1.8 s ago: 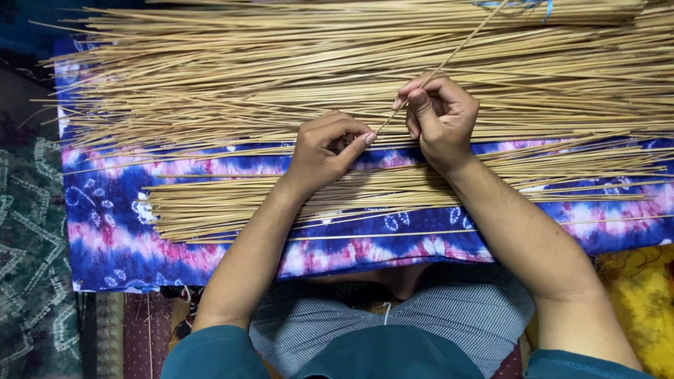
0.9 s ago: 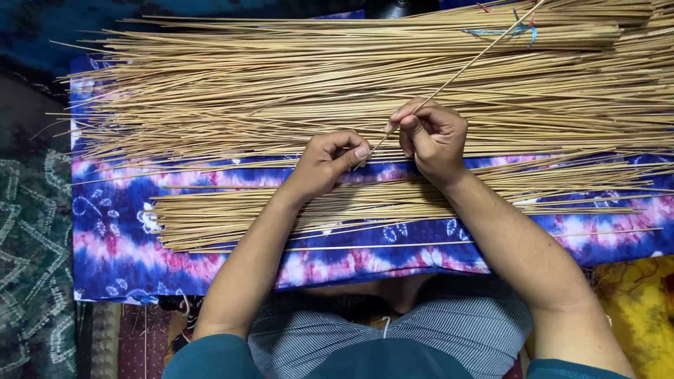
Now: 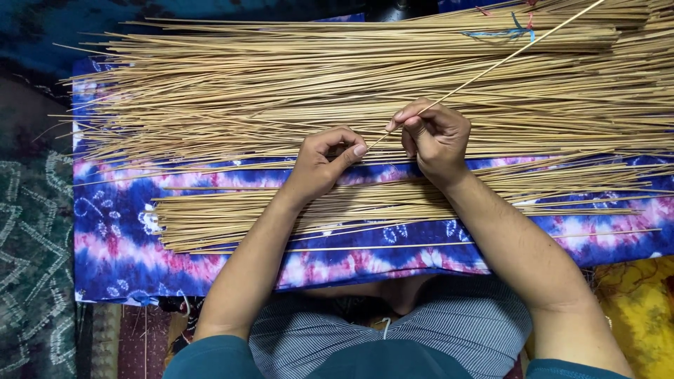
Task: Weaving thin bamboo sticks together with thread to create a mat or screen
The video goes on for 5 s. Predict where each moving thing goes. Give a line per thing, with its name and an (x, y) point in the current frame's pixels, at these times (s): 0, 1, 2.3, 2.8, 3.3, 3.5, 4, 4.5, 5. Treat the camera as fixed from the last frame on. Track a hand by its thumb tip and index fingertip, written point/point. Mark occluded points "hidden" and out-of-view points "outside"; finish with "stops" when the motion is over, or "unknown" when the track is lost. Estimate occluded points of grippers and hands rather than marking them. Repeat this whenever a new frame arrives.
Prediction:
thin bamboo stick: (495, 66) (498, 213) (505, 210) (505, 214) (507, 227) (507, 236) (498, 247) stops
left hand: (364, 150)/(367, 154) (346, 128)/(350, 131) (358, 137)/(354, 133) (354, 139)/(355, 134) (348, 139)/(352, 138) (335, 142)/(347, 145) (317, 129)/(324, 133) (338, 124)/(331, 121) (351, 132)/(332, 118)
right hand: (409, 117)/(399, 121) (371, 147)/(370, 151) (377, 145)/(373, 152) (375, 150)/(369, 154) (370, 156)/(365, 161) (372, 168)/(364, 162) (371, 153)/(365, 157) stops

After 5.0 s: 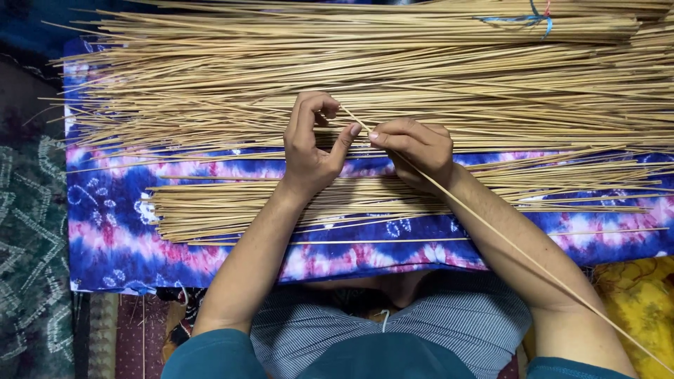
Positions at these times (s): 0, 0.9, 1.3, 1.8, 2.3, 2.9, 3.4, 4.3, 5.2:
thin bamboo stick: (505, 239) (513, 246) (517, 241) (517, 249) (516, 242) (516, 234) (507, 240) (505, 240) (510, 249)
left hand: (359, 120)/(339, 105) (360, 118)/(365, 119) (362, 123)/(366, 123) (367, 126)/(367, 125) (367, 129)/(365, 125) (344, 118)/(347, 114) (349, 115)/(349, 107) (357, 116)/(354, 116) (352, 115)/(354, 120)
right hand: (382, 138)/(373, 143) (387, 129)/(372, 134) (393, 132)/(374, 138) (389, 136)/(375, 139) (390, 145)/(374, 145) (392, 163)/(376, 144) (390, 135)/(382, 138) (383, 145)/(380, 140) (383, 154)/(374, 146)

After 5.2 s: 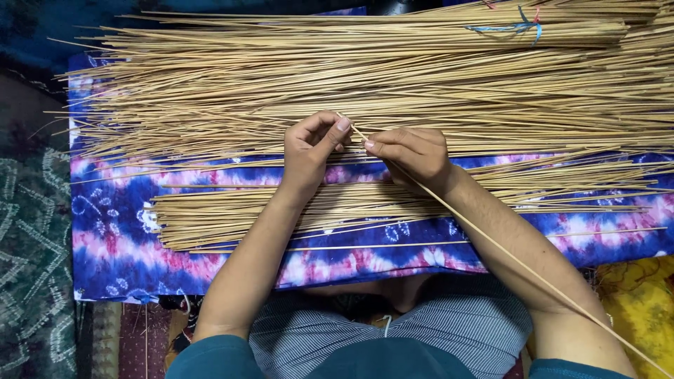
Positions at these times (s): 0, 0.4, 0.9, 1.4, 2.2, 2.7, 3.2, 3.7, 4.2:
thin bamboo stick: (505, 251) (509, 241) (510, 242) (510, 244) (509, 248) (507, 244) (509, 226) (507, 237) (507, 236)
left hand: (347, 122)/(349, 127) (366, 141)/(366, 137) (366, 147)/(362, 146) (367, 145)/(364, 147) (367, 145)/(364, 147) (361, 139)/(362, 138) (365, 145)/(367, 146) (365, 146)/(361, 151) (365, 148)/(351, 148)
right hand: (377, 159)/(369, 151) (371, 150)/(371, 147) (375, 151)/(376, 157) (381, 162)/(375, 152) (380, 160)/(374, 150) (377, 155)/(376, 151) (376, 153)/(377, 159) stops

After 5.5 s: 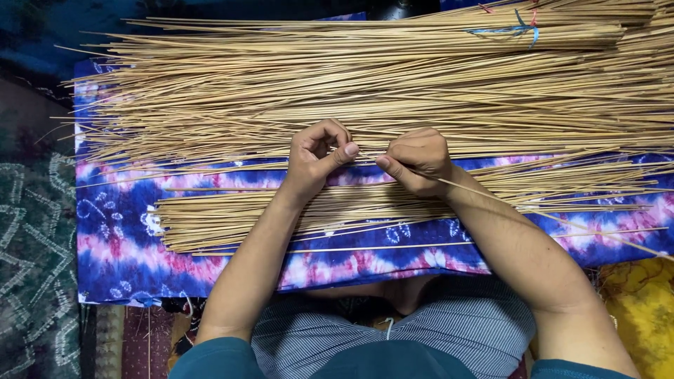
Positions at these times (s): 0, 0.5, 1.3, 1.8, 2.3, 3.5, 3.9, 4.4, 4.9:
thin bamboo stick: (511, 203) (511, 201) (509, 200) (504, 223) (502, 231) (500, 232) (501, 236) stops
left hand: (358, 149)/(345, 154) (359, 149)/(352, 151) (365, 159)/(354, 159) (360, 153)/(350, 154) (360, 152)/(354, 153) (357, 141)/(351, 142) stops
right hand: (379, 156)/(394, 176) (383, 152)/(397, 174) (377, 162)/(385, 175) (373, 162)/(374, 162) stops

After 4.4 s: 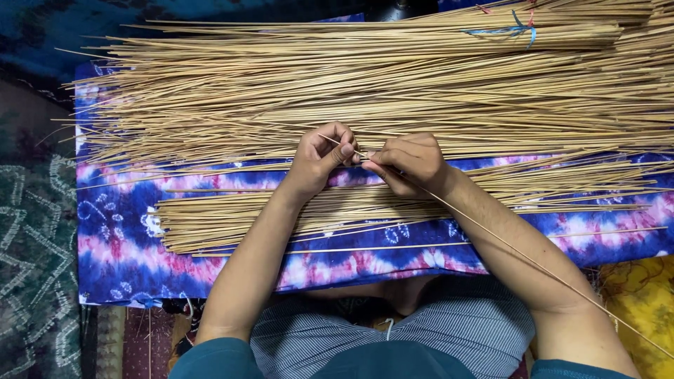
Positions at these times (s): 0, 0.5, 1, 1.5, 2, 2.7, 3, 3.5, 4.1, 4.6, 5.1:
thin bamboo stick: (498, 238) (498, 238) (498, 238) (498, 238) (498, 237) (498, 237) (498, 237) (500, 243) (499, 240) (502, 215) (514, 140)
right hand: (369, 161)/(373, 164) (370, 160)/(375, 161) (369, 161)/(373, 164) (370, 160)/(375, 163) (369, 163)/(373, 165) (371, 159)/(374, 163) (371, 160)/(374, 164) (373, 159)/(374, 160) (371, 158)/(374, 161) (366, 156)/(373, 159) (379, 134)/(391, 146)

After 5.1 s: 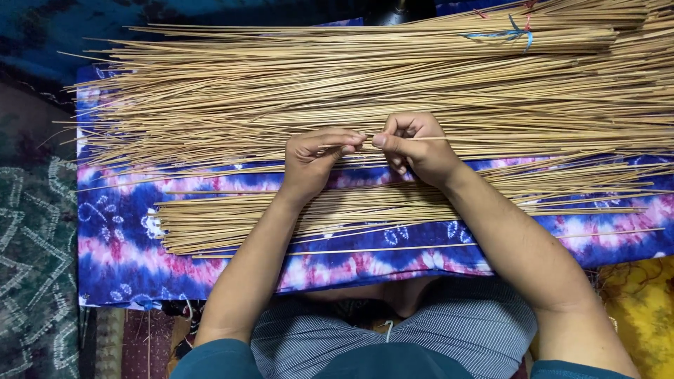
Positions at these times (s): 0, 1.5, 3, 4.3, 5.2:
left hand: (359, 149)/(359, 143) (360, 143)/(346, 141) (358, 148)/(346, 145) (332, 125)/(338, 134) (336, 126)/(340, 129)
right hand: (378, 136)/(390, 148) (374, 141)/(377, 141) (375, 144)/(381, 143) (386, 134)/(390, 133) (387, 126)/(385, 138)

